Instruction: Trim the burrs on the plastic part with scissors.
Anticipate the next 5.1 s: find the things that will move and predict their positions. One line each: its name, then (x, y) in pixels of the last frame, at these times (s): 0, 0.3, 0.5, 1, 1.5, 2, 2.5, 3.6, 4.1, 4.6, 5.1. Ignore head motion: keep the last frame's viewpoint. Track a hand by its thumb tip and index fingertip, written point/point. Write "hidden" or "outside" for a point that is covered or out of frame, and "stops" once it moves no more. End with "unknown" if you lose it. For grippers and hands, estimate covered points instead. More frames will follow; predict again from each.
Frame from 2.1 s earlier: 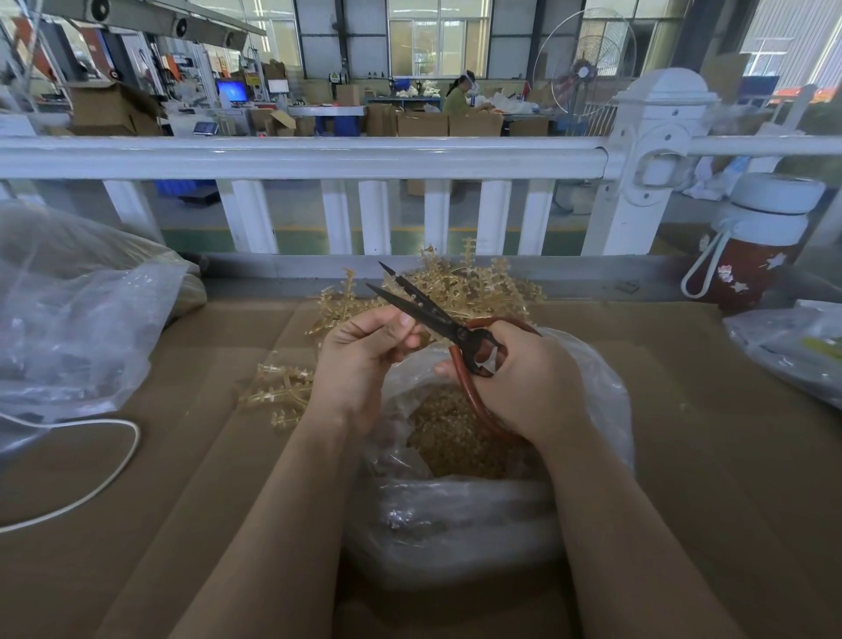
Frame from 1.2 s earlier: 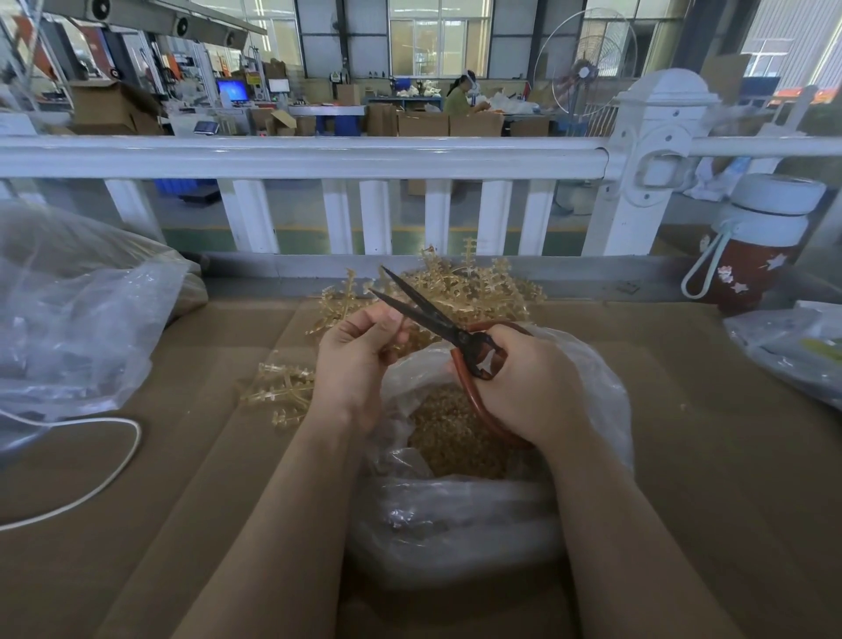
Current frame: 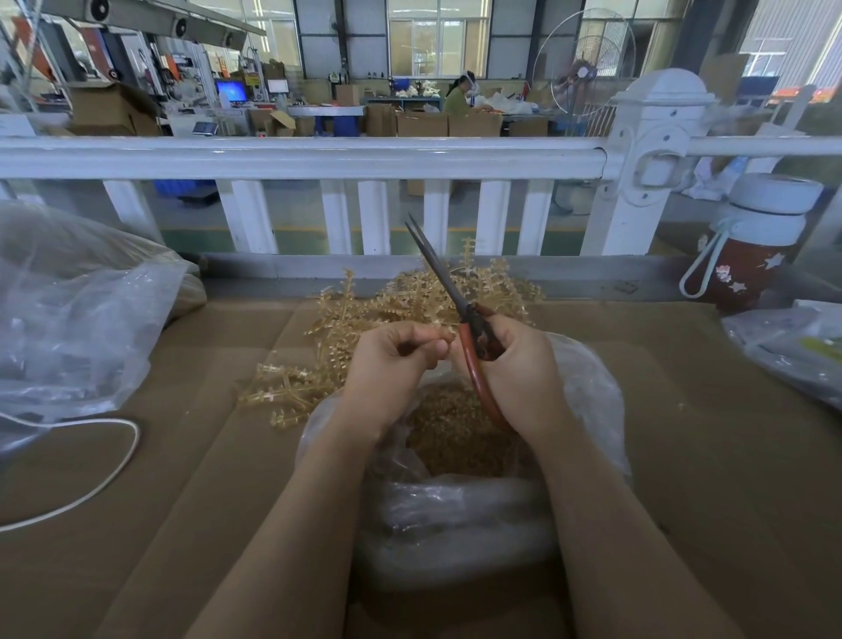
red-handled scissors: (471, 318) (470, 317) (464, 322) (464, 323) (461, 334) (462, 333) (460, 338) (462, 338) (459, 337) (488, 311) (498, 300)
branched amber plastic part: (441, 332) (436, 325) (435, 325) (433, 327) (415, 322) (414, 322) (410, 318) (416, 314) (415, 314) (428, 318) (436, 320)
left hand: (446, 346)/(456, 349) (427, 328)/(438, 326) (428, 328)/(434, 326) (427, 322)/(429, 334) (410, 316)/(425, 321) (410, 317)/(424, 324) (406, 316)/(412, 324) (412, 318)/(419, 322) (409, 316)/(420, 321) (376, 309)/(387, 305) (391, 311)/(399, 307)
right hand: (441, 341)/(455, 342) (449, 338)/(458, 345) (444, 342)/(454, 352) (447, 340)/(460, 352) (427, 364)/(462, 340) (434, 359)/(473, 353) (430, 359)/(465, 350) (430, 361)/(460, 345) (427, 362)/(457, 345) (455, 329)/(469, 354) (455, 333)/(471, 332)

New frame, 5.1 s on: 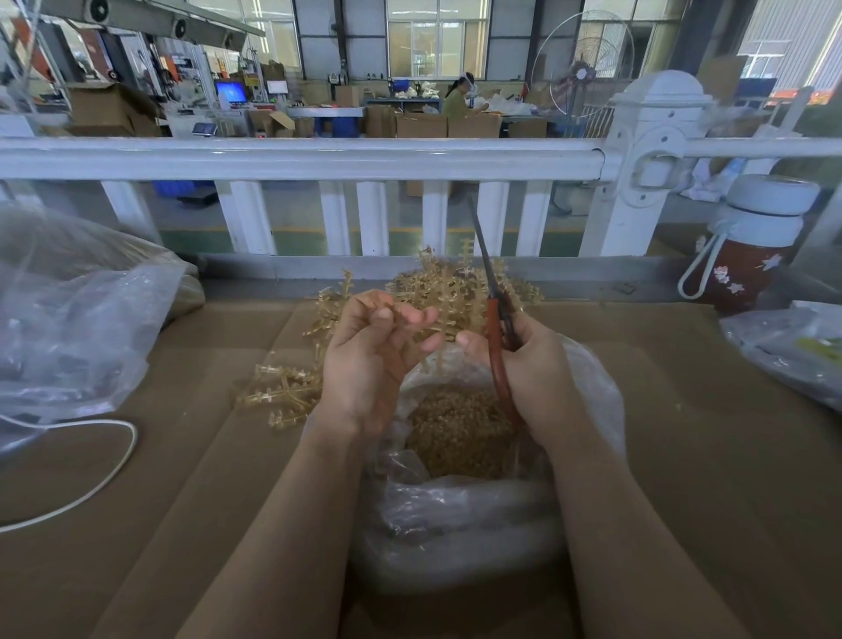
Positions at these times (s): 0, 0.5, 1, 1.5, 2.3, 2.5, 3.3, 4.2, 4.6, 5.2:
red-handled scissors: (496, 300) (521, 293) (511, 292) (467, 325) (459, 334) (458, 334) (458, 334) (458, 334) (457, 334) (473, 314)
branched amber plastic part: (434, 320) (452, 326) (444, 332) (386, 286) (371, 287) (371, 287) (371, 286) (374, 284) (375, 284) (383, 302)
left hand: (389, 312)/(398, 307) (434, 330)/(414, 311) (462, 364)/(433, 348) (419, 322)/(388, 311) (409, 315)/(374, 314) (408, 315)/(371, 312) (415, 321)/(382, 314) (417, 323)/(384, 311) (418, 321)/(386, 307) (431, 332)/(406, 303)
right hand: (453, 334)/(469, 332) (474, 327)/(494, 326) (466, 331)/(489, 326) (431, 359)/(459, 341) (429, 370)/(464, 350) (428, 367)/(460, 348) (431, 365)/(463, 348) (429, 364)/(463, 347) (429, 366)/(458, 350) (446, 338)/(460, 345)

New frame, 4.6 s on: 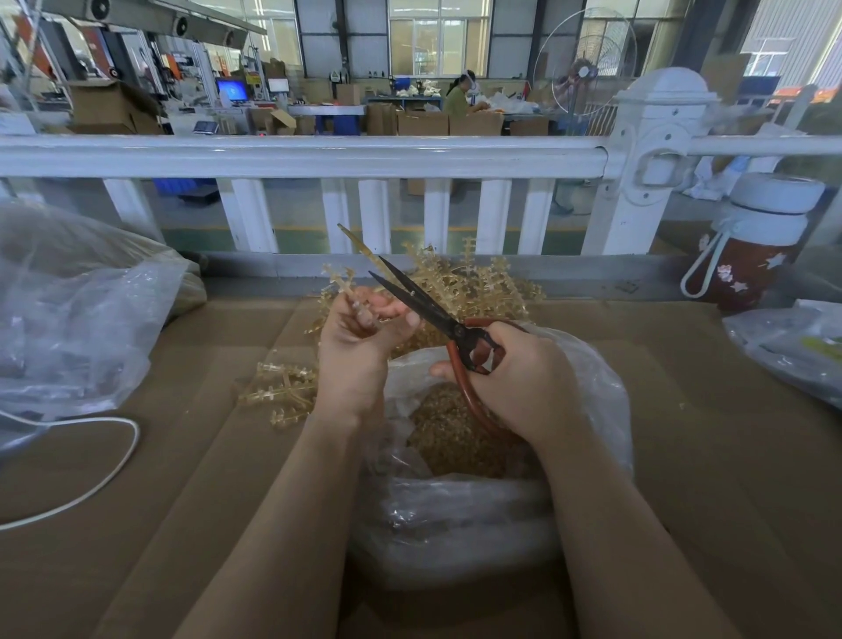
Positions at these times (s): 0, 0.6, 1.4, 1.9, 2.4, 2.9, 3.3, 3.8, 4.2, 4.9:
red-handled scissors: (459, 333) (474, 313) (480, 307) (462, 332) stops
branched amber plastic part: (376, 283) (385, 301) (430, 315) (385, 300) (371, 306) (362, 304) (367, 313) (379, 320) stops
left hand: (420, 320)/(388, 306) (433, 331)/(407, 302) (437, 321)/(435, 323) (407, 316)/(404, 318) (407, 318)/(384, 305) (403, 316)/(384, 309) (408, 318)/(402, 314) (407, 316)/(413, 309) (410, 319)/(418, 317) (411, 319)/(410, 322)
right hand: (431, 365)/(460, 349) (447, 337)/(462, 344) (458, 335)/(462, 343) (427, 369)/(469, 344) (427, 371)/(469, 351) (435, 359)/(472, 352) (436, 356)/(470, 350) (433, 360)/(468, 346) (432, 363)/(471, 354) (435, 356)/(466, 350)

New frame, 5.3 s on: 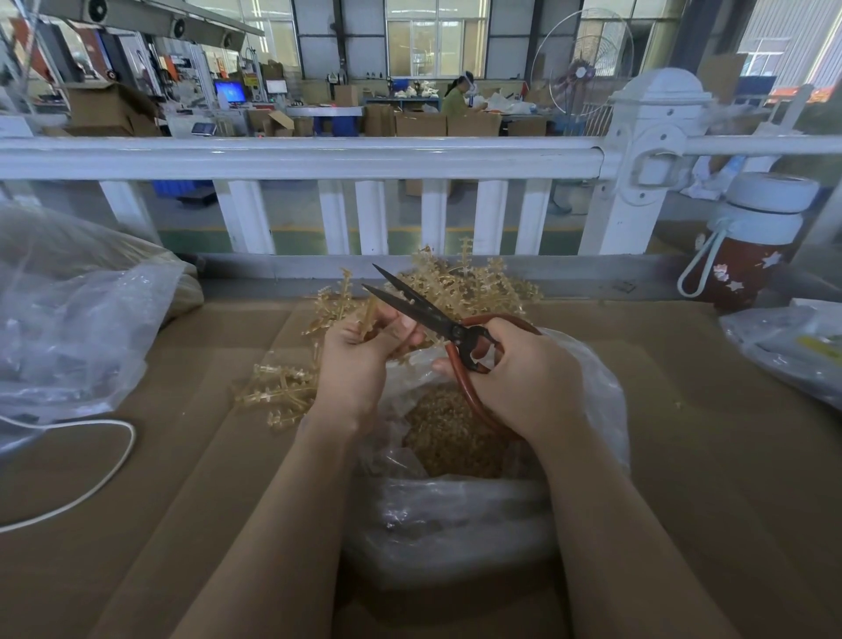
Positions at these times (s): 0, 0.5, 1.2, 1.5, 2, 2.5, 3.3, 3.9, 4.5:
red-handled scissors: (460, 335) (460, 336) (459, 335) (459, 336) (469, 326) (498, 303) (479, 308) (481, 313) (458, 335)
branched amber plastic part: (385, 320) (388, 321) (394, 320) (394, 319) (403, 321) (411, 319) (439, 338) (386, 306) (372, 309)
left hand: (410, 322)/(411, 326) (401, 311)/(407, 311) (412, 318)/(417, 312) (411, 317)/(416, 315) (391, 314)/(392, 317) (399, 318)/(391, 322) (453, 345)/(452, 336) (410, 314)/(410, 305) (407, 315)/(399, 311)
right hand: (433, 356)/(465, 345) (432, 356)/(462, 348) (429, 357)/(460, 346) (430, 358)/(461, 349) (440, 347)/(465, 350) (468, 325)/(471, 341) (450, 341)/(454, 351) (441, 336)/(466, 332) (429, 363)/(455, 342)

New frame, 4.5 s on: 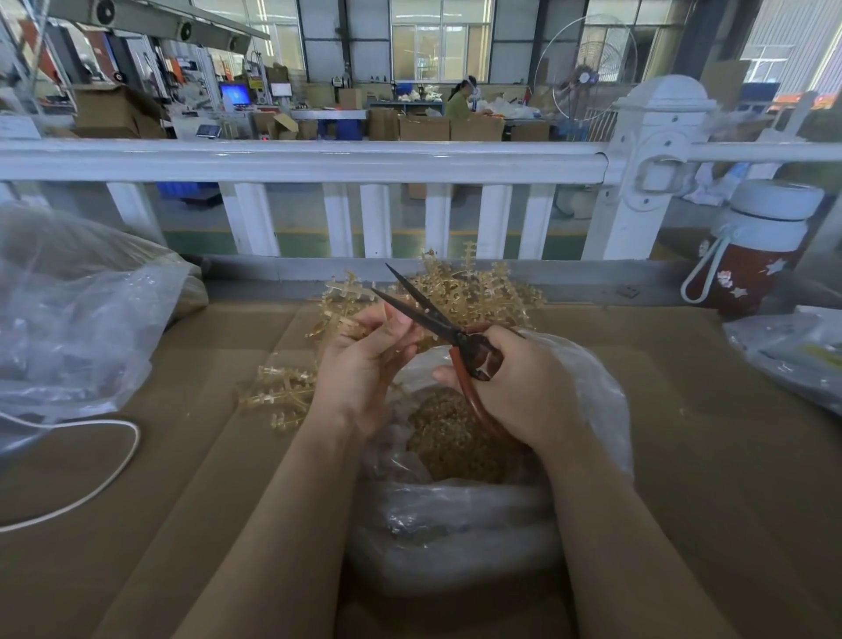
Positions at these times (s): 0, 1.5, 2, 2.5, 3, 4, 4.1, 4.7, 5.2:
red-handled scissors: (462, 340) (460, 341) (461, 338) (462, 340) (462, 342) (471, 331) (481, 316) (491, 309) (484, 310)
branched amber plastic part: (376, 314) (376, 310) (378, 309) (379, 307) (379, 308) (389, 315) (405, 316) (425, 342) (438, 339)
left hand: (412, 319)/(403, 316) (415, 323)/(408, 325) (421, 322)/(416, 326) (412, 317)/(406, 314) (409, 315)/(407, 315) (417, 322)/(414, 320) (433, 329)/(428, 325) (398, 307)/(345, 268) (435, 315)/(433, 312)
right hand: (432, 368)/(458, 347) (429, 367)/(454, 351) (431, 364)/(454, 345) (429, 369)/(456, 353) (432, 368)/(456, 354) (440, 351)/(463, 361) (450, 338)/(468, 352) (463, 336)/(464, 342) (456, 341)/(459, 343)

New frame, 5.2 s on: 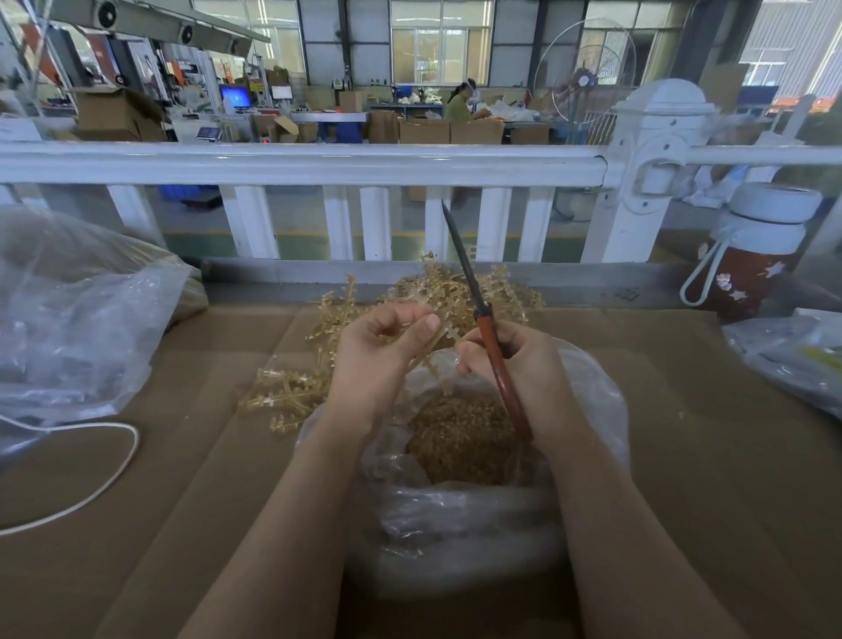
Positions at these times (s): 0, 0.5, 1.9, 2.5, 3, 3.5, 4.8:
red-handled scissors: (483, 314) (471, 333) (465, 340) stops
branched amber plastic part: (437, 343) (418, 340) (421, 337) (420, 338) (414, 340) (414, 346) (419, 346)
left hand: (435, 319)/(432, 316) (407, 314)/(411, 323) (412, 316)/(422, 316) (408, 313)/(420, 313) (405, 312)/(414, 315) (411, 322)/(421, 317) (416, 322)/(424, 324)
right hand: (455, 344)/(458, 347) (434, 361)/(466, 348) stops

